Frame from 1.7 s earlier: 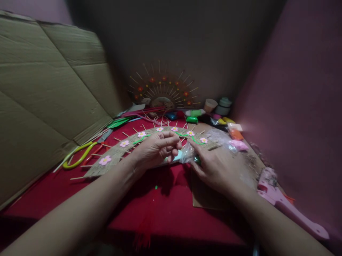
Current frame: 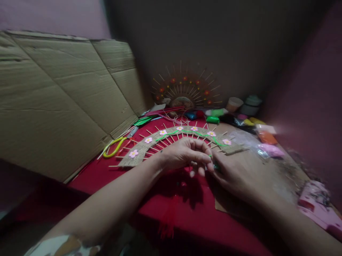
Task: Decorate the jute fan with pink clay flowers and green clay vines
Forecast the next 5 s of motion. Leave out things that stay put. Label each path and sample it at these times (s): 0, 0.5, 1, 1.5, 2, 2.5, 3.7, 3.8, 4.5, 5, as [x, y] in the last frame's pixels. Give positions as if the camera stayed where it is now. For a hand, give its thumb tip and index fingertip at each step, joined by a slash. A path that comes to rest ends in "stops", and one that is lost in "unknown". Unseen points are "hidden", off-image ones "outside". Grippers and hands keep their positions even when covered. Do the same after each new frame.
small clear bag of green clay: [215, 166] [209, 161] [208, 162] [208, 163] [208, 164] [208, 164] [232, 169] stops
small green clay vine piece: [211, 156] [204, 147] [204, 146] hidden hidden hidden hidden hidden hidden [150, 166]
left hand: [211, 160]/[212, 158] [206, 146]/[207, 148] [206, 148]/[202, 148] [165, 132]/[164, 133] [156, 137]/[156, 138] [157, 137]/[155, 141] [170, 147]/[169, 141] [177, 160]/[177, 148] [169, 187]/[175, 167] [153, 176]/[156, 161]
right hand: [211, 165]/[201, 153] [214, 164]/[203, 147] [212, 164]/[203, 147] [213, 165]/[201, 147] [212, 165]/[199, 145] [212, 164]/[200, 147] [227, 170]/[217, 156] [215, 167]/[206, 157] [163, 182]/[173, 186] [146, 165]/[152, 179]

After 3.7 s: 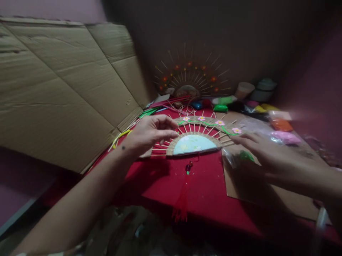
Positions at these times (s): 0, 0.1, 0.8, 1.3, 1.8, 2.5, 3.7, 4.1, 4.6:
small green clay vine piece: hidden hidden hidden [161, 155] [160, 158] [159, 161] [153, 157] [155, 141] [163, 132]
left hand: [179, 137]/[178, 131] [187, 149]/[186, 137] [182, 175]/[187, 155] [164, 165]/[166, 151] [154, 171]/[161, 164] [156, 165]/[159, 164] [154, 160]/[158, 153] [150, 140]/[154, 142] [155, 130]/[156, 132]
right hand: [238, 157]/[227, 144] [228, 155]/[217, 146] [176, 170]/[185, 174] [157, 155]/[164, 168] [150, 164]/[158, 169] [153, 168]/[159, 160] [154, 159]/[157, 157] [160, 142]/[158, 140] [168, 130]/[164, 132]

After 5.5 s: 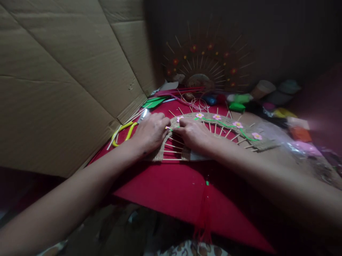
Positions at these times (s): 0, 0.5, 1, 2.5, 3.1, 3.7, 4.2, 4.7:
left hand: [169, 129]/[168, 129] [168, 127]/[168, 128] [169, 128]/[166, 132] [165, 134]/[166, 135] [164, 130]/[164, 133] [166, 132]/[168, 130] [168, 134]/[171, 133] [171, 136]/[172, 136]
right hand: [177, 132]/[175, 135] [177, 132]/[176, 134] [178, 132]/[176, 135] [173, 135]/[172, 138] [173, 134]/[170, 137] [184, 129]/[175, 131] [184, 131]/[176, 133] [181, 133]/[174, 136]

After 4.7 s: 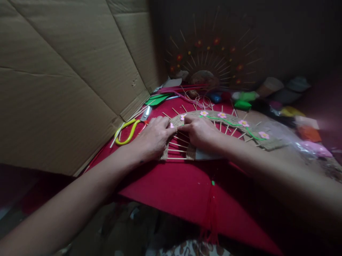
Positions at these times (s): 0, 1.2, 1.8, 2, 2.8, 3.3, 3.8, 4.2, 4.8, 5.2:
left hand: [175, 134]/[176, 134] [171, 134]/[173, 131] [160, 175]/[164, 165] [159, 174]/[163, 165] [159, 175]/[163, 167] [158, 177]/[164, 169] [158, 178]/[164, 170] [157, 179]/[164, 169] [158, 178]/[164, 169] outside/[264, 239]
right hand: [185, 131]/[178, 134] [221, 173]/[207, 174] [240, 184]/[218, 185] [242, 186]/[220, 187] [240, 186]/[220, 182] [232, 141]/[219, 136] [201, 124]/[190, 121] [197, 125]/[191, 124] [210, 142]/[196, 144] [197, 227]/[179, 222]

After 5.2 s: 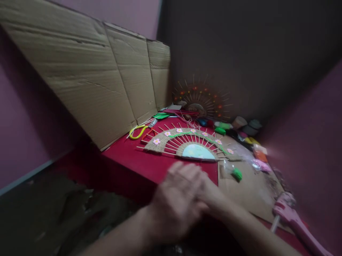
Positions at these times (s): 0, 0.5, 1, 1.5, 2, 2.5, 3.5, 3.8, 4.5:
small clear bag of green clay: [235, 173] [235, 173] [235, 173] [231, 169] [219, 155] [215, 153] [220, 158] stops

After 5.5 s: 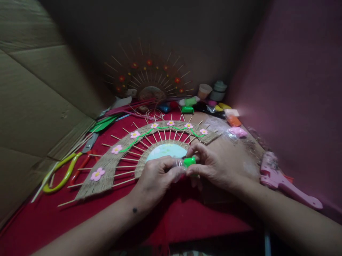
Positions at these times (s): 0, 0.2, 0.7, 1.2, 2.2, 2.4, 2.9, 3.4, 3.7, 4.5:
left hand: [185, 169]/[186, 178] [182, 171]/[181, 182] [183, 170]/[186, 172] [185, 171]/[184, 173] [182, 168]/[190, 167] [185, 168]/[188, 170] [185, 167]/[181, 181] [180, 163]/[182, 169] [183, 169]/[187, 167] [184, 173]/[186, 175]
right hand: [184, 170]/[190, 158] [185, 174]/[188, 160] [188, 165]/[191, 156] [186, 167]/[190, 160] [188, 156]/[190, 155] [191, 155]/[188, 153] [189, 161]/[188, 153] [187, 161]/[190, 155] [182, 171]/[188, 157] [184, 173]/[186, 162]

